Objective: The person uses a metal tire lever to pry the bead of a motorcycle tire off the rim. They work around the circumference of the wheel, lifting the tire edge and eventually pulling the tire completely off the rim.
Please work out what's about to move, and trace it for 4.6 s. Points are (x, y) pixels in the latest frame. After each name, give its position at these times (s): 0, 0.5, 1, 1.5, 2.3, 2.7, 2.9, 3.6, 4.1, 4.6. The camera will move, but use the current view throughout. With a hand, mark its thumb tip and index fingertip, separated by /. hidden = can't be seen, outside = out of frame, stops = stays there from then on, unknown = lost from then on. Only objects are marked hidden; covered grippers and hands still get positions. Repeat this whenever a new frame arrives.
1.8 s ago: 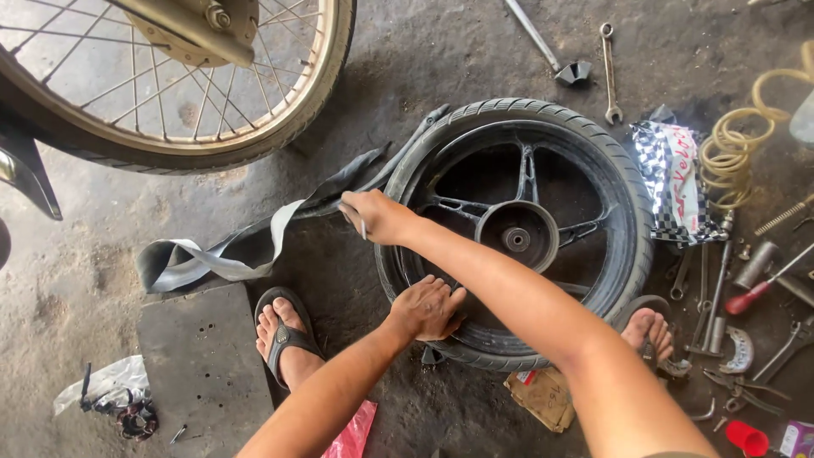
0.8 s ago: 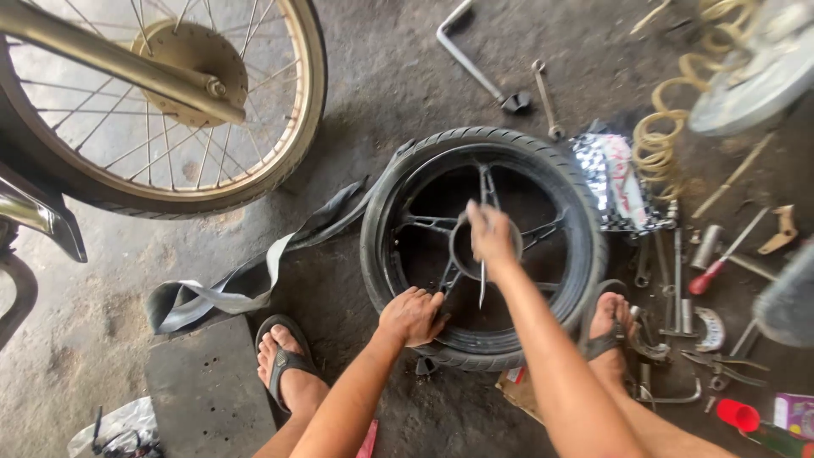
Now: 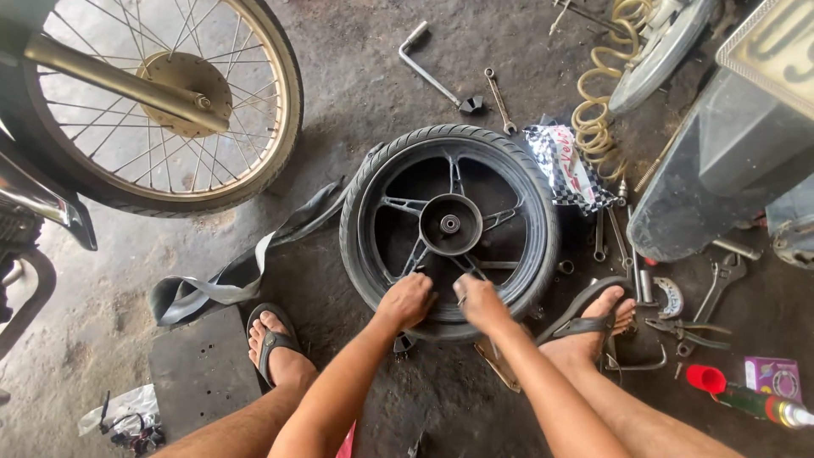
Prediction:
motorcycle wheel with black tire and five-spoke rim: (449, 228) (443, 224) (441, 229) (446, 226) (444, 226) (443, 231) (444, 227) (435, 238) stops
metal tire lever with bent end: (460, 299) (458, 345) (448, 352) (447, 348) (444, 348) (446, 347) (442, 334) (434, 371) (402, 354) (402, 354)
left hand: (432, 304)/(429, 295) (437, 304)/(427, 307) (425, 307)/(411, 309) (424, 309)/(410, 305) (418, 304)/(408, 307) (423, 309)/(414, 300) (382, 268)/(383, 258) (333, 230)/(325, 241) (318, 218)/(326, 245) (317, 226)/(326, 256)
right hand: (458, 292)/(460, 291) (447, 327)/(441, 293) (429, 330)/(431, 299) (425, 327)/(430, 306) (422, 325)/(429, 305) (421, 322)/(429, 304) (413, 299)/(416, 295) (384, 341)/(399, 340) (345, 277)/(374, 264) (346, 294)/(369, 277)

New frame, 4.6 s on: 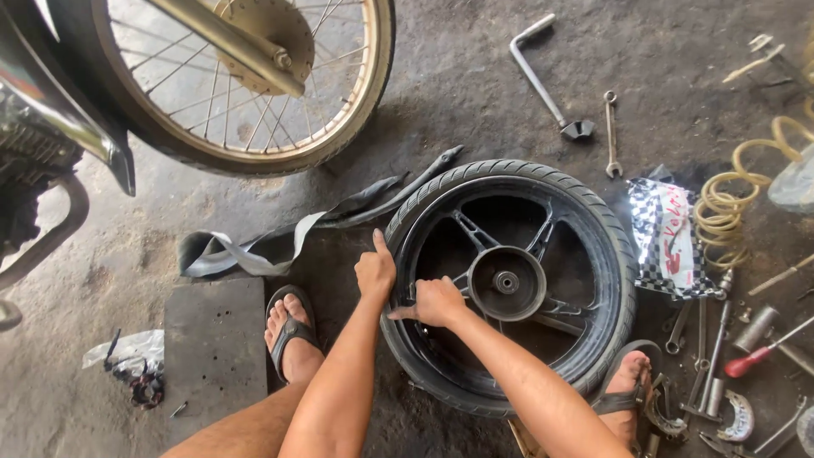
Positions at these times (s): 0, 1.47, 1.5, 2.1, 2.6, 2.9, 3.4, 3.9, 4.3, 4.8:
motorcycle wheel with black tire and five-spoke rim: (506, 284) (503, 276) (501, 277) (503, 282) (504, 254) (509, 250) (502, 245) (509, 240) (501, 240) (500, 240)
metal tire lever with bent end: (437, 404) (437, 404) (437, 404) (437, 404) (437, 404) (437, 404) (437, 404) (447, 408) (489, 387) (513, 340)
left hand: (374, 232)/(375, 262) (424, 292)/(417, 284) (436, 309)/(431, 302) (443, 336)/(426, 331) (440, 304)/(445, 287) (455, 309)/(456, 274) (443, 299)/(443, 269) (476, 319)/(472, 289) (482, 316)/(474, 293) (478, 317)/(471, 299)
right hand: (391, 322)/(418, 303) (435, 373)/(459, 343) (438, 373)/(463, 345) (443, 364)/(467, 361) (477, 345)/(491, 334) (481, 352)/(489, 335) (440, 390)/(445, 385) (443, 416)/(448, 396) (478, 403)/(498, 405) (517, 337)/(525, 336)

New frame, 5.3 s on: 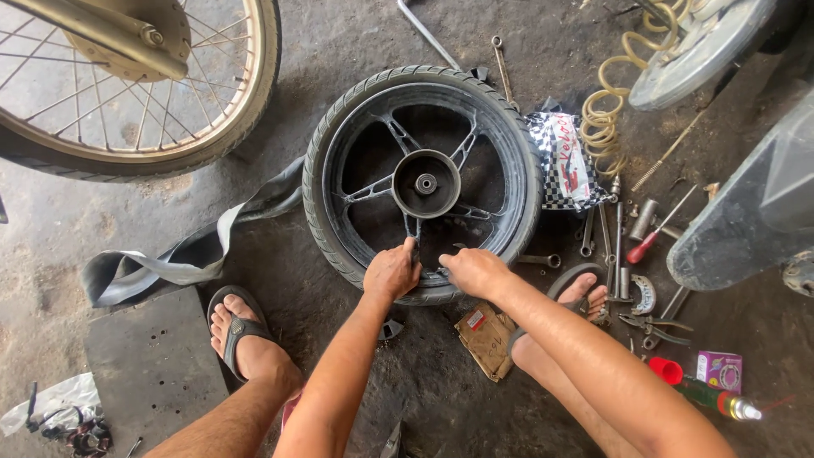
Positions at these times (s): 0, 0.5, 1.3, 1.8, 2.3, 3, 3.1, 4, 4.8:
motorcycle wheel with black tire and five-spoke rim: (425, 184) (422, 183) (420, 188) (419, 186) (416, 185) (419, 190) (422, 190) (439, 197) (431, 189)
metal tire lever with bent end: (443, 270) (432, 281) (464, 273) (418, 337) (417, 345) stops
yellow coiled air hose: (605, 108) (605, 108) (605, 108) (605, 108) (605, 108) (604, 89) (602, 97) (617, 154) (550, 141)
left hand: (419, 261)/(409, 249) (416, 265)/(407, 251) (429, 270)/(428, 255) (443, 261)/(432, 255) (433, 266)/(440, 258) (444, 268)/(443, 263) (440, 271)/(447, 268) (428, 278)/(440, 276) (393, 321)/(406, 244)
right hand: (451, 273)/(450, 267) (437, 296)/(439, 281) (471, 295)/(474, 275) (431, 355)/(424, 332) (427, 332)/(430, 321) (600, 205)/(609, 185) (602, 204)/(611, 178) (529, 340)/(524, 315) (413, 263)/(417, 259)

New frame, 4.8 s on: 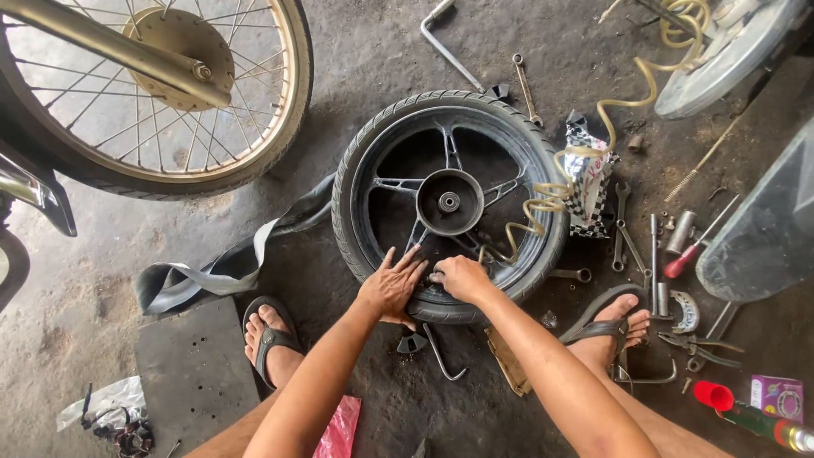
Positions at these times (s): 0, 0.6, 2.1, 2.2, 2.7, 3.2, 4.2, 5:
yellow coiled air hose: (568, 159) (568, 160) (575, 156) (576, 155) (576, 154) (588, 154) (605, 125) (603, 129)
left hand: (411, 335)/(424, 259) (408, 332)/(422, 263) (402, 331)/(419, 273) stops

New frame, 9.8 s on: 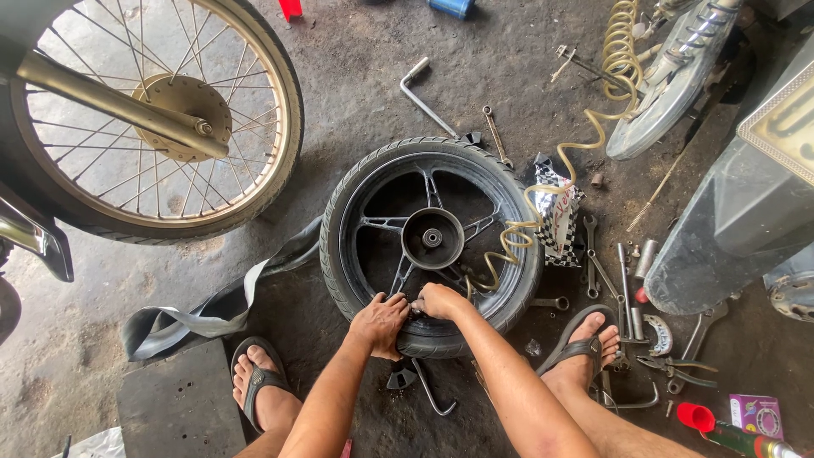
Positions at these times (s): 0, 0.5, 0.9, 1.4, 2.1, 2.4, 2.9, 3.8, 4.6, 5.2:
motorcycle wheel with black tire and five-spoke rim: (431, 243) (432, 242) (432, 242) (431, 242) (432, 244) (433, 243) (428, 245) (416, 272) (401, 187) (404, 186)
yellow coiled air hose: (563, 167) (564, 166) (565, 166) (565, 165) (564, 165) (567, 166) (570, 180) (524, 71) stops
left hand: (396, 366)/(409, 303) (396, 366)/(407, 305) (397, 366)/(408, 305) (397, 365)/(406, 307) (397, 366)/(408, 304) (397, 367)/(407, 306) (421, 374)/(433, 304) (368, 260)/(387, 240) (250, 154)/(268, 125) (360, 232)/(391, 216)
right hand: (413, 307)/(420, 307) (412, 307)/(420, 306) (413, 306)/(420, 306) (413, 306)/(420, 306) (413, 307)/(421, 306) (414, 307)/(421, 306) (443, 300)/(454, 289) (544, 288)/(587, 207) (530, 179)/(550, 86) (431, 180)/(434, 197)

